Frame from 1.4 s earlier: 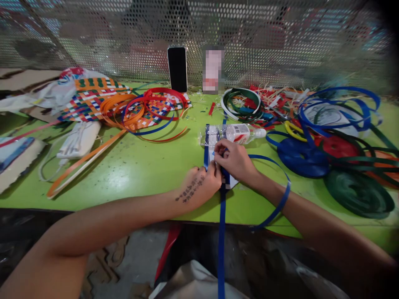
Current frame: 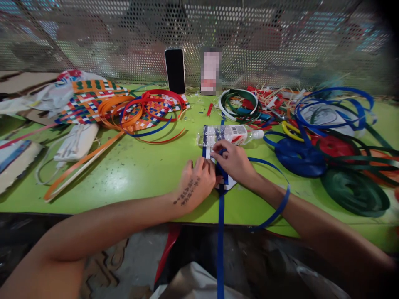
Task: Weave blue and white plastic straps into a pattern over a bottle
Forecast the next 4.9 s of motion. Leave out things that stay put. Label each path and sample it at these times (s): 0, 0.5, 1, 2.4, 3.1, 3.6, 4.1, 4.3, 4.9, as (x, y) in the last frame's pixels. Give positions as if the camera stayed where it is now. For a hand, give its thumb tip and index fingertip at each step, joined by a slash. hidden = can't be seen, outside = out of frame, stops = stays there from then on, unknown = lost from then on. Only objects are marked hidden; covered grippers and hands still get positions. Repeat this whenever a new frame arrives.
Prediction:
blue plastic weaving strap: (289, 187) (290, 186) (285, 185) (279, 150) (261, 153) (237, 152) (234, 151) (233, 150) (231, 154)
left hand: (217, 174)/(209, 164) (217, 174)/(209, 166) (216, 174)/(209, 170) (199, 156)/(196, 156) (164, 140)/(167, 140) (149, 134)/(155, 134) (183, 140)/(192, 107) (190, 153)/(202, 147) (189, 148)/(194, 148)
right hand: (212, 154)/(214, 152) (216, 156)/(209, 156) (217, 163)/(208, 154) unknown

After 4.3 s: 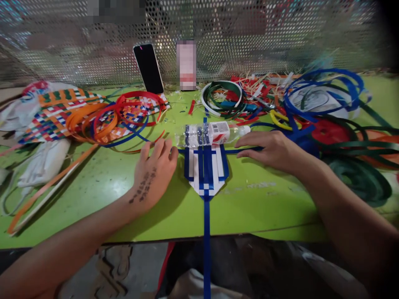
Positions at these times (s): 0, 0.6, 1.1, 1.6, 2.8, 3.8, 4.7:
blue plastic weaving strap: (216, 152) (216, 155) (215, 155) (214, 154) (212, 156) (212, 156) (212, 160)
left hand: (169, 161)/(183, 152) (169, 155)/(177, 153) (182, 157)/(180, 153) (181, 155)/(179, 152) (186, 158)/(181, 154) (193, 166)/(181, 157) (194, 174)/(182, 159)
right hand: (238, 156)/(233, 153) (236, 157)/(230, 155) (230, 160)/(226, 156) (229, 156)/(226, 151) (224, 163)/(221, 153) (222, 168)/(221, 157) (220, 172)/(224, 159)

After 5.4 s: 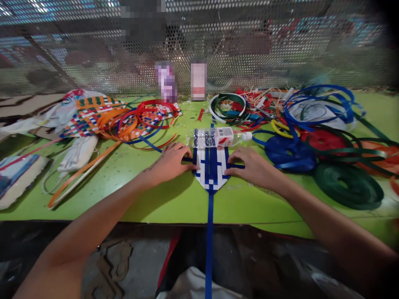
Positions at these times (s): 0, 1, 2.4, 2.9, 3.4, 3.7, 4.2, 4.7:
blue plastic weaving strap: (216, 164) (217, 167) (217, 169) (217, 170) stops
left hand: (198, 167)/(190, 159) (198, 172)/(189, 163) (197, 174)/(191, 166) (197, 174)/(190, 168) stops
right hand: (223, 171)/(229, 165) (226, 174)/(230, 166) (226, 176)/(231, 169) (225, 176)/(231, 171) stops

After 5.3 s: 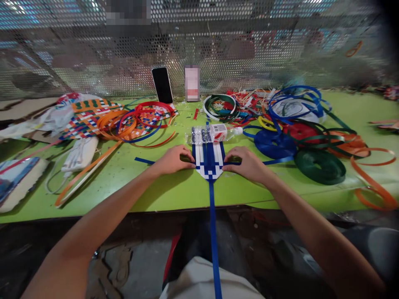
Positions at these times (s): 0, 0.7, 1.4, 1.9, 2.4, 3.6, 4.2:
left hand: (196, 167)/(194, 163) (203, 147)/(203, 152) (203, 154)/(204, 164) stops
right hand: (220, 168)/(225, 163) (219, 159)/(220, 159) (217, 173)/(218, 165) (217, 173)/(219, 166) (218, 174)/(219, 166) (218, 174)/(219, 166) (215, 158)/(220, 158)

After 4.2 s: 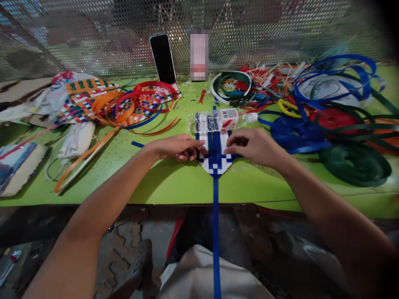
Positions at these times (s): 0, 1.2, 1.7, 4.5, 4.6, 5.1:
clear plastic bottle: (222, 120) (247, 76) (245, 87) (321, 71) stops
red and yellow handled scissors: (289, 106) (289, 106) (289, 106) (226, 96) (225, 96) (226, 126)
left hand: (208, 144)/(207, 157) (208, 145)/(206, 158) (205, 147)/(207, 157) (203, 139)/(199, 147) (203, 141)/(198, 149) (202, 141)/(198, 150)
right hand: (221, 149)/(227, 149) (266, 91)/(250, 97) (271, 90)/(246, 110) unknown

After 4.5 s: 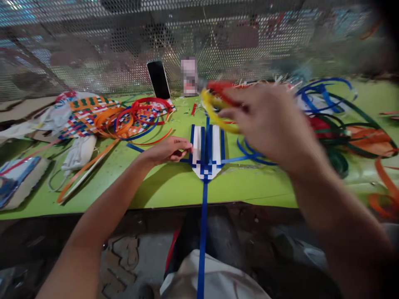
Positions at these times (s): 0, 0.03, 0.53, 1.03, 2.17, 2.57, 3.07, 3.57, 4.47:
red and yellow handled scissors: (211, 111) (211, 111) (215, 135) stops
coiled roll of blue strap: (276, 140) (276, 140) (276, 140) (271, 139) (278, 128) stops
left hand: (194, 147)/(192, 154) (195, 148)/(191, 156) (195, 149)/(191, 157) (194, 147)/(190, 154) (194, 145)/(189, 152) (194, 146)/(190, 150) (191, 156)/(190, 154) (191, 171)/(193, 161) (197, 171)/(193, 162)

